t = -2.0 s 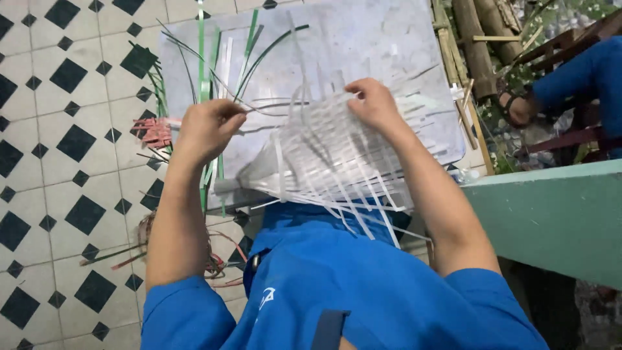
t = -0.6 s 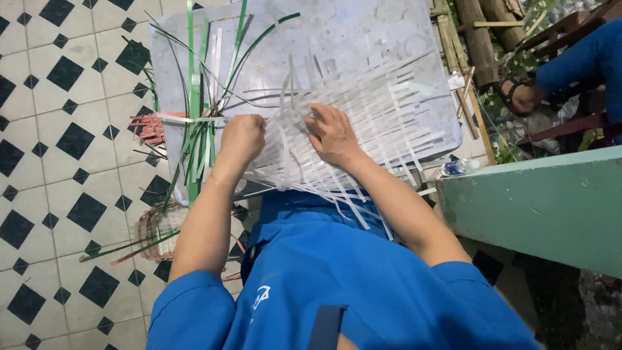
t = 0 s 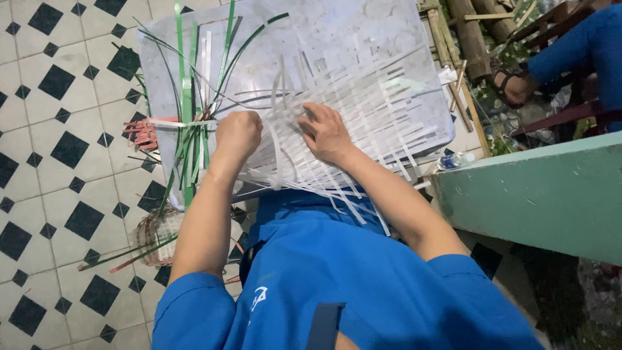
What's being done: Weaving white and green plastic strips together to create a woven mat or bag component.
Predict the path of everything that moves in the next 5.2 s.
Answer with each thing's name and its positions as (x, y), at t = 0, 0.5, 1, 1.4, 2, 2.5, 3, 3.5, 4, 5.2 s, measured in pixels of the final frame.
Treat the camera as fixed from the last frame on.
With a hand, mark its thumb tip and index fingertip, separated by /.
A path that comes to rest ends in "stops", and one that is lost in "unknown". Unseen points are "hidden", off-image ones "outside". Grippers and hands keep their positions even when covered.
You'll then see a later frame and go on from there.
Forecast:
left hand: (256, 126)/(257, 128) (318, 142)/(318, 147) (329, 158)/(344, 123) (332, 152)/(340, 131) (325, 136)/(345, 119) (334, 137)/(342, 121) (323, 136)/(345, 118) (329, 137)/(345, 119) (338, 136)/(345, 122) (265, 147)/(267, 126)
right hand: (304, 135)/(299, 121) (347, 70)/(337, 49) (330, 90)/(310, 80) (330, 90)/(309, 80) (372, 65)/(351, 57) (365, 85)/(353, 61) (383, 67)/(378, 66) (359, 64)/(361, 66) (401, 116)/(392, 91) (379, 224)/(376, 216)

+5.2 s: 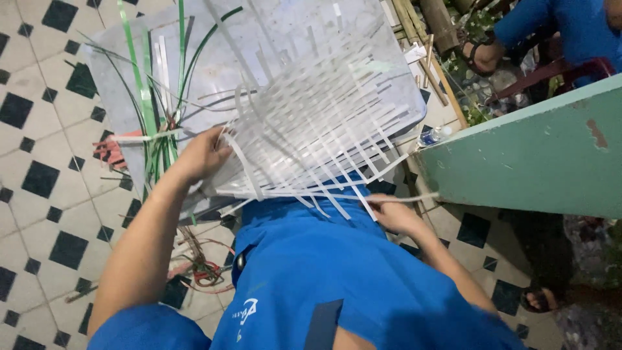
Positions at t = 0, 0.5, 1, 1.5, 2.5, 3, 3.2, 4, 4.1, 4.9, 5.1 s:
white woven plastic strip mat: (301, 131) (302, 64) (316, 45) (295, 119) (267, 160) (266, 157) (264, 159) (271, 148) (271, 150) (296, 155) (290, 158)
left hand: (234, 153)/(233, 131) (231, 129)/(221, 98) (342, 163)/(297, 128) (259, 142)/(257, 124) (144, 187)/(194, 143) (137, 182)/(144, 156) (114, 157)/(95, 129) (245, 92)/(250, 50) (243, 99)/(251, 61) (279, 117)/(290, 101) (298, 131)/(299, 109)
right hand: (362, 213)/(359, 205) (321, 198)/(334, 138) (353, 132)/(382, 98) (384, 125)/(377, 93) (364, 89)/(338, 73) (355, 107)/(350, 91) (355, 103)/(351, 96) (358, 109)/(368, 81) (362, 107)/(367, 67) (363, 117)/(362, 114) (362, 118)/(361, 114)

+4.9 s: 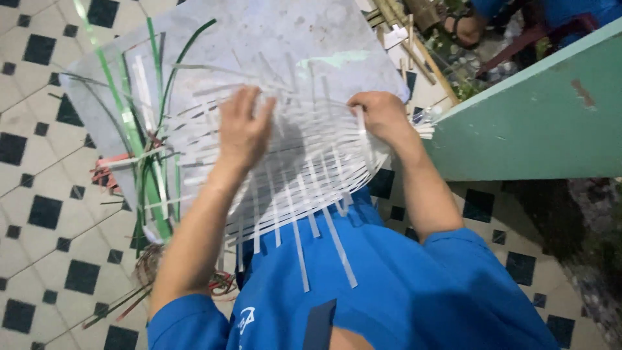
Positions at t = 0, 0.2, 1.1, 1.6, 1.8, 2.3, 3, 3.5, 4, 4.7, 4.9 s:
white woven plastic strip mat: (287, 156) (280, 159) (278, 162) (279, 161) (281, 159) (279, 152) (316, 45) (265, 68) (289, 89) (291, 89) (294, 92)
left hand: (264, 120)/(271, 103) (285, 131)/(282, 109) (222, 107)/(230, 93) (227, 101)/(247, 91) (234, 96)/(253, 96) (236, 102)/(232, 71) (125, 216)/(112, 205) (277, 167)/(231, 123) (198, 173)/(206, 137) (202, 157)/(204, 140) (199, 153)/(202, 139)
right hand: (349, 108)/(347, 105) (347, 109)/(346, 106) (345, 109)/(341, 100) (347, 109)/(339, 102) (348, 108)/(341, 102) (351, 114)/(349, 109) (377, 86)/(381, 83) (288, 142)/(289, 139) (260, 190)/(252, 174) (280, 181)/(272, 153) (280, 190)/(263, 163)

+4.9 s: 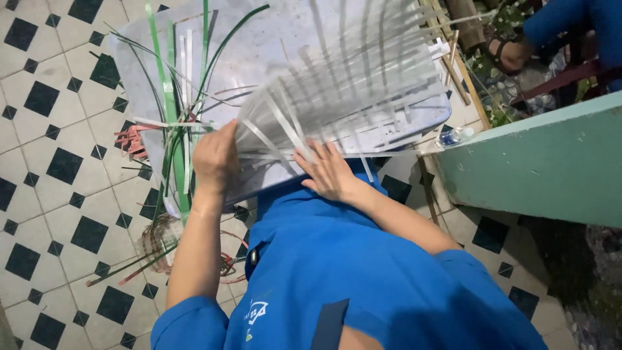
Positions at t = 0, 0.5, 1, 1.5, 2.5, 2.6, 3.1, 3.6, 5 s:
white woven plastic strip mat: (335, 87) (330, 91) (332, 88) (332, 92) (324, 86) (325, 85) (322, 85) (318, 89) (316, 85)
left hand: (232, 134)/(238, 121) (285, 152)/(290, 148) (300, 159)/(295, 156) (302, 155)/(297, 157) (306, 161)/(307, 153) (306, 161)/(307, 152) (310, 157)/(311, 142) (324, 156)/(330, 126) (320, 152)/(331, 126)
right hand: (303, 184)/(291, 154) (305, 183)/(296, 157) (374, 139)/(375, 134) (374, 154)/(373, 146) (357, 115)/(364, 122) (357, 112)/(363, 119) (357, 116)/(359, 120) (356, 123)/(358, 126) (370, 127)/(372, 128)

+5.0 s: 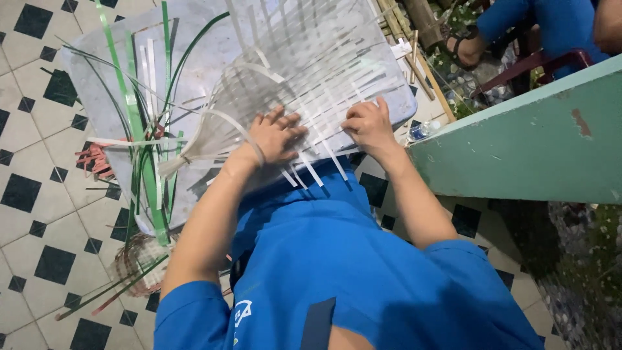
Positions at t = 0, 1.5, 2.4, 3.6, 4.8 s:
left hand: (297, 156)/(305, 129) (314, 164)/(323, 142) (322, 153)/(333, 139) stops
right hand: (343, 128)/(346, 128) (356, 127)/(353, 116) (363, 122)/(374, 106) (351, 144)/(345, 133) (354, 142)/(352, 133)

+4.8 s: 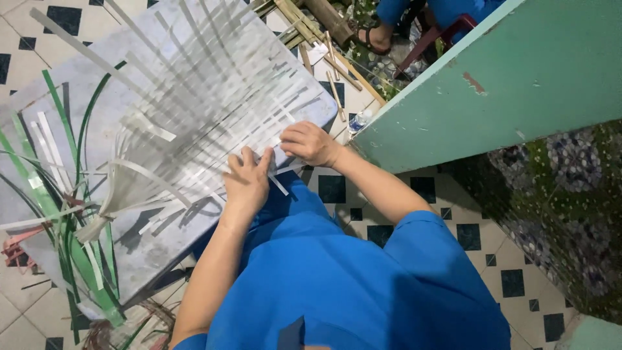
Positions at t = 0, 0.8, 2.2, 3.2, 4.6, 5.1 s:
left hand: (254, 177)/(268, 155) (253, 178)/(267, 154) (256, 177)/(268, 157) (254, 179)/(266, 155) (260, 179)/(268, 153) (272, 178)/(266, 151)
right hand: (284, 156)/(282, 148) (281, 146)/(281, 143) (284, 149)/(288, 129) (285, 122)/(285, 99) (277, 150)/(271, 146) (278, 151)/(272, 149)

